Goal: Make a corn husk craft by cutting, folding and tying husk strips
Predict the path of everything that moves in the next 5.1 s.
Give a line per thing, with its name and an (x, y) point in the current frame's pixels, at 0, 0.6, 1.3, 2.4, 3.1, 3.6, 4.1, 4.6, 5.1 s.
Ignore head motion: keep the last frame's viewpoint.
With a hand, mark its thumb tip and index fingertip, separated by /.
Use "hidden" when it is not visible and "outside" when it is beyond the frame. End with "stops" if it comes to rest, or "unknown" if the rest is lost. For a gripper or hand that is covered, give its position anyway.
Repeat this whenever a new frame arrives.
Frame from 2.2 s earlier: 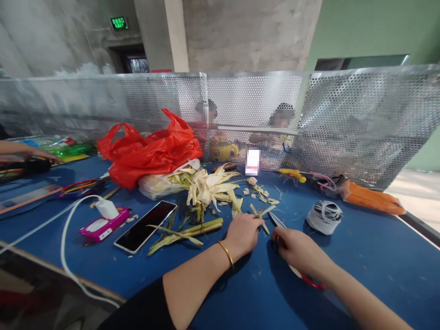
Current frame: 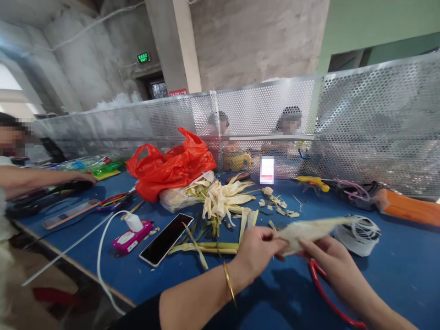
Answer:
wide pale corn husk: (307, 232) (267, 278) stops
small cream corn husk piece: hidden hidden (287, 214) (295, 242) (288, 238) (295, 231) (294, 230) (300, 259) (303, 246)
left hand: (285, 240)/(285, 245) (232, 191)/(235, 193) (266, 200)/(269, 201) (298, 239)/(293, 241) (293, 236)/(285, 235) (284, 226)/(274, 228) (276, 216)/(281, 224) (306, 240)/(308, 257) (306, 247)/(298, 256)
right hand: (296, 239)/(291, 238) (283, 261)/(276, 242) (300, 237)/(302, 215) (293, 247)/(298, 255) (298, 242)/(295, 237) (312, 228)/(312, 237) (320, 228)/(319, 236) (308, 241)/(311, 250) (311, 241)/(316, 252)

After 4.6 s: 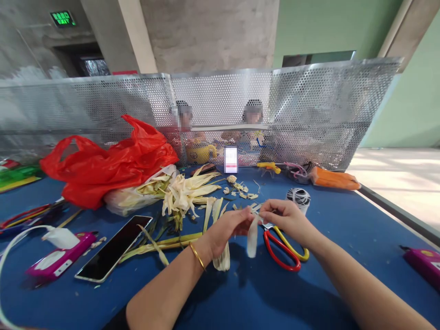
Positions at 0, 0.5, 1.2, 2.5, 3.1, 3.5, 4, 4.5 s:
scissors with red and yellow handles: (275, 240) (275, 240) (279, 222) (277, 207) (276, 222) (270, 236) stops
small cream corn husk piece: (253, 230) (256, 219) (241, 187) (242, 189) (248, 202) (252, 210) (257, 201) (251, 198)
left hand: (256, 213)/(260, 227) (258, 219)/(253, 228) (247, 187)/(244, 186) (249, 191)/(246, 190) (257, 186)/(250, 188) (252, 196)/(243, 202) (248, 195)/(243, 197) (263, 204)/(259, 211)
right hand: (259, 214)/(262, 220) (262, 213)/(266, 221) (279, 225)/(274, 220) (264, 206)/(269, 217) (266, 212)/(267, 216) (250, 217)/(255, 225) (269, 200)/(272, 203) (264, 220)/(254, 218)

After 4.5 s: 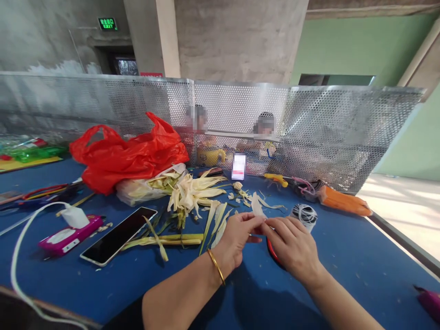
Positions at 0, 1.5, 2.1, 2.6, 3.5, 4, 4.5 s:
small cream corn husk piece: (258, 207) (263, 213) (259, 211) (262, 214) (265, 218) (261, 210) (260, 210)
right hand: (269, 231)/(258, 227) (264, 222)/(269, 230) (268, 223)/(263, 225) (268, 222)/(265, 228) (266, 222)/(270, 217) (268, 222)/(263, 222) (267, 222)/(263, 222)

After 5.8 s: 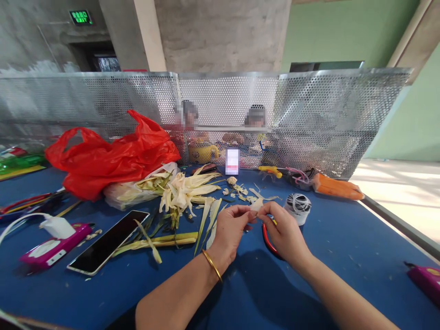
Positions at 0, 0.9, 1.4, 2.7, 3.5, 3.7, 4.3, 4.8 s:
right hand: (261, 213)/(261, 219) (263, 212)/(267, 212) (260, 211)/(267, 213) (262, 214)/(264, 214) stops

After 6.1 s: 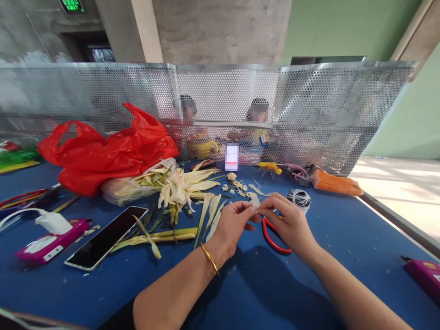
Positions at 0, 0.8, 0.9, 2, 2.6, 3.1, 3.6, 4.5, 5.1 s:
small cream corn husk piece: (256, 203) (256, 204) (256, 206) (260, 207) (258, 209) (258, 209) (259, 206) (259, 207) (258, 212)
right hand: (262, 209)/(262, 215) (261, 207)/(264, 211) (261, 208)/(261, 211) (262, 206)/(268, 205) (263, 207)/(261, 210) (260, 210)/(259, 213) (262, 205)/(265, 200) (262, 207)/(264, 205) (259, 214)/(260, 216)

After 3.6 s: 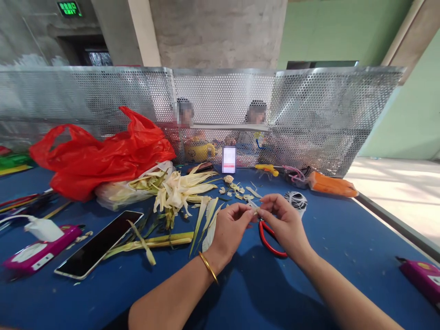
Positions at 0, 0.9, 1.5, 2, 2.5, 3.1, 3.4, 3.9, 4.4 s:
small cream corn husk piece: (255, 209) (255, 210) (254, 216) (252, 216) (244, 214) (253, 224) (254, 225) (252, 225) (260, 233)
spool of white string: (296, 203) (296, 203) (296, 203) (296, 203) (296, 203) (292, 206) (301, 199) (291, 198) (292, 215)
left hand: (256, 211)/(256, 213) (256, 211)/(256, 213) (251, 216)/(254, 220) (256, 213)/(253, 216) (246, 209)/(245, 216) (257, 219)/(257, 226) (258, 220)/(257, 227) (255, 220)/(254, 227) (266, 228)/(260, 236)
right hand: (258, 208)/(261, 204) (258, 211)/(260, 208) (256, 217)/(256, 220) (253, 215)/(253, 217) (283, 198)/(291, 188) (297, 210)/(284, 192) (279, 208)/(282, 212) (282, 213)/(282, 219) (260, 251)/(262, 253)

